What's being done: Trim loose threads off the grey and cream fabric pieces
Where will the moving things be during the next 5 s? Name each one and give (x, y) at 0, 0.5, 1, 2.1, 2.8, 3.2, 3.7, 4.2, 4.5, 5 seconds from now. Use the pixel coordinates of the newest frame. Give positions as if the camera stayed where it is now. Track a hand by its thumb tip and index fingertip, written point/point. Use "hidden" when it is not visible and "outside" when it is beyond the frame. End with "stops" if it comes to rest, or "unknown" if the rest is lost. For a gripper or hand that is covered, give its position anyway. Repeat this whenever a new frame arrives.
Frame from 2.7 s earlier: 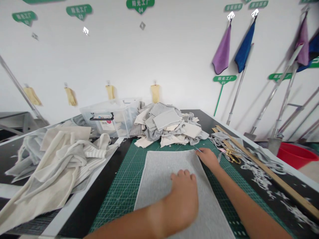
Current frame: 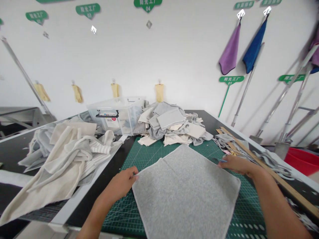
grey fabric square: (185, 189) (183, 186) (188, 189) (187, 185) stops
blue thread snips: (221, 160) (217, 155) (226, 167) (170, 144) (156, 148) (156, 150) (156, 150) (157, 148) (157, 145) (156, 148)
left hand: (137, 176)/(137, 178) (137, 169)/(136, 172) (143, 163)/(143, 163) (150, 152)/(149, 154) (148, 151)/(148, 151) (148, 150)/(149, 150) stops
right hand: (219, 167)/(225, 168) (212, 159)/(216, 160) (226, 174)/(231, 174) (165, 145)/(170, 151) (153, 147)/(155, 151) (152, 149)/(156, 153) (151, 150)/(156, 153) (154, 147)/(157, 151) (155, 145)/(159, 152) (155, 148)/(158, 154)

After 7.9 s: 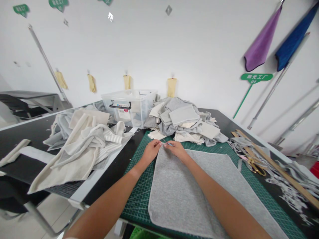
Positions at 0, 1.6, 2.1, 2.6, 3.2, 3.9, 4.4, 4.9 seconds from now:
grey fabric square: (199, 184) (204, 174) (197, 125) (220, 161) (198, 185) (196, 186) stops
blue thread snips: (169, 144) hidden (290, 80) outside (231, 146) (180, 142) (179, 146) (179, 145)
left hand: (162, 144)/(162, 145) (163, 155)/(162, 156) (153, 96)/(157, 102) (165, 92)/(162, 102) (169, 147)/(169, 147) (171, 145)/(172, 147) (171, 143)/(172, 145) (170, 143)/(173, 143)

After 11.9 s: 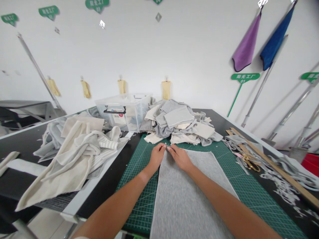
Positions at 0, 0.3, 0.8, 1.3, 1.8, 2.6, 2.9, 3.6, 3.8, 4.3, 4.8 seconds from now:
grey fabric square: (193, 188) (193, 188) (193, 189) (193, 188) (193, 188) (194, 189) (194, 189) (194, 188) (194, 188) (190, 164) (218, 143)
blue thread snips: (172, 147) (173, 147) (175, 146) (178, 144) (182, 138) (231, 164) (230, 165) (230, 165) (230, 165) (230, 165) hidden
left hand: (165, 146)/(168, 149) (166, 146)/(168, 148) (166, 145)/(169, 145) (162, 147)/(164, 146) (164, 151)/(162, 152) (163, 160)/(160, 157) (162, 156)/(161, 156) (165, 153)/(166, 153) (168, 156)/(167, 156) (166, 151)/(162, 158) (149, 135)/(152, 132)
right hand: (169, 148)/(171, 153) (170, 147)/(172, 152) (173, 145)/(174, 152) (175, 143)/(176, 150) (179, 137)/(181, 145) (231, 166)/(233, 166) (221, 164)/(223, 164) (171, 149)/(168, 146) (173, 144)/(171, 145) (217, 109)/(215, 108) (276, 97)/(275, 96)

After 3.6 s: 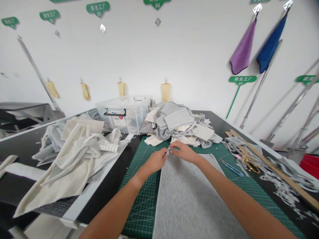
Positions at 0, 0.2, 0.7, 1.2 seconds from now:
grey fabric square: (196, 191) (196, 191) (192, 167) (219, 147)
left hand: (167, 156)/(168, 156) (169, 159)/(168, 159) (168, 154)/(164, 161) (151, 139)/(154, 136)
right hand: (172, 152)/(169, 149) (175, 147)/(172, 147) (218, 112)/(215, 111) (274, 102)/(274, 100)

